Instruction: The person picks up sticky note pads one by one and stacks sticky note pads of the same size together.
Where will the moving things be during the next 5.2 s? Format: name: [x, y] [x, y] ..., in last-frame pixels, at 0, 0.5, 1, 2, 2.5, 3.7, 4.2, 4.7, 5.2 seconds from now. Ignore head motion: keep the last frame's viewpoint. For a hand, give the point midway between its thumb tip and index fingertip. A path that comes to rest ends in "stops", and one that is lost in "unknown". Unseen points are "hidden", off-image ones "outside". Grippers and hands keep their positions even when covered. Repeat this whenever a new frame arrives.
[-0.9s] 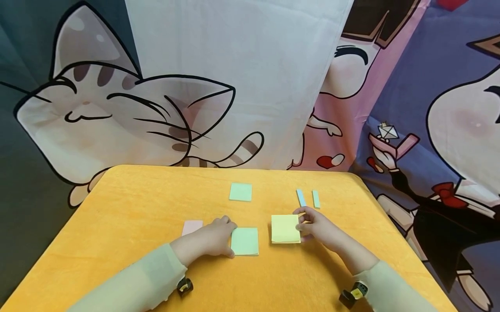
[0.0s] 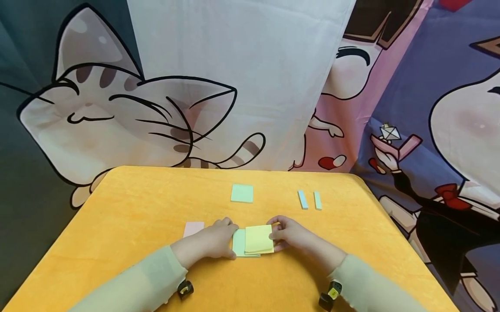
yellow square sticky note pad: [259, 239] [252, 240] [249, 241] stops
right hand: [267, 232] [260, 233] [257, 234] [255, 234] [255, 234] [256, 235] [258, 229] [263, 203] [249, 191]

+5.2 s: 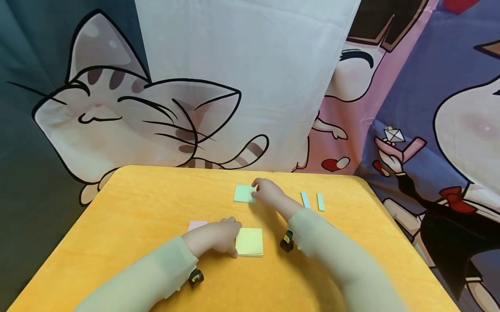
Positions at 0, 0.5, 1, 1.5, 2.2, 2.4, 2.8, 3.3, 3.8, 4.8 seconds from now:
green square sticky note pad: [245, 193] [245, 193] [245, 194] [245, 193] [250, 189] [255, 191] [267, 201] [281, 222] [290, 237] [290, 238]
right hand: [252, 191] [248, 188] [249, 192] [250, 191] [258, 183] [263, 185] [275, 195] [287, 215] [296, 228] [294, 232]

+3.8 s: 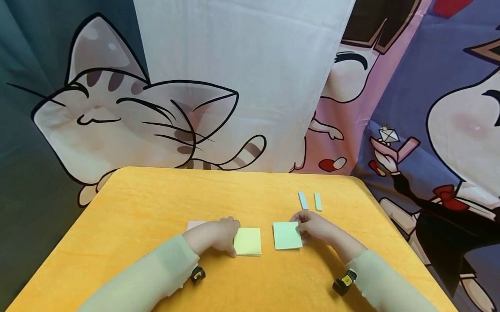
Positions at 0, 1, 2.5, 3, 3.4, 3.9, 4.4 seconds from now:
right hand: [294, 227] [292, 231] [284, 246] [284, 243] [285, 241] [285, 246] [289, 235]

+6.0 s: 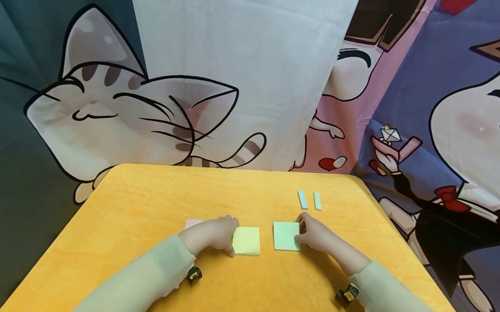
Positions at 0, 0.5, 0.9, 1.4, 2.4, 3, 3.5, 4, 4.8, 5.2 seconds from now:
green square sticky note pad: [287, 236] [284, 233] [278, 228] [260, 232] [248, 237] stops
right hand: [296, 232] [293, 224] [288, 220] [270, 224] [255, 230] stops

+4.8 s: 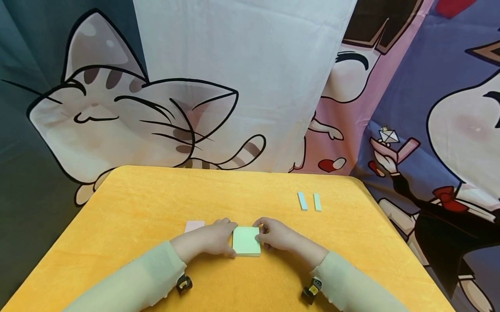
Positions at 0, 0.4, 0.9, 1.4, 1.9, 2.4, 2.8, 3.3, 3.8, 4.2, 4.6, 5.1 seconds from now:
narrow blue sticky note pad: [302, 201] [302, 201] [302, 201] [302, 201] [302, 201] [302, 202] [302, 203] [298, 213] [293, 230] [293, 235] stops
left hand: [237, 242] [237, 242] [238, 234] [227, 225] [220, 225] stops
right hand: [253, 234] [253, 234] [260, 225] [289, 201] [299, 189] [300, 192] [299, 196] [294, 208] [287, 225] [286, 230] [286, 230] [289, 226]

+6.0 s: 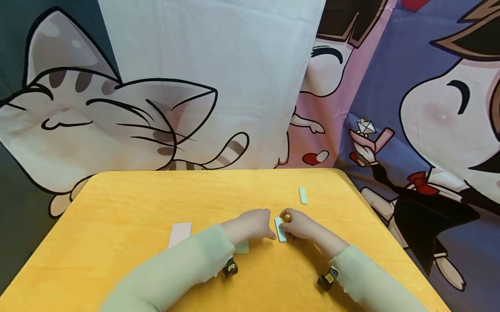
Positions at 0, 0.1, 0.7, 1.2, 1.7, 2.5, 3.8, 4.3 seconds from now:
left hand: [272, 229] [273, 231] [278, 235] stops
right hand: [279, 223] [279, 223] [278, 224] [280, 224] [283, 238] [283, 237] [284, 238] [283, 228]

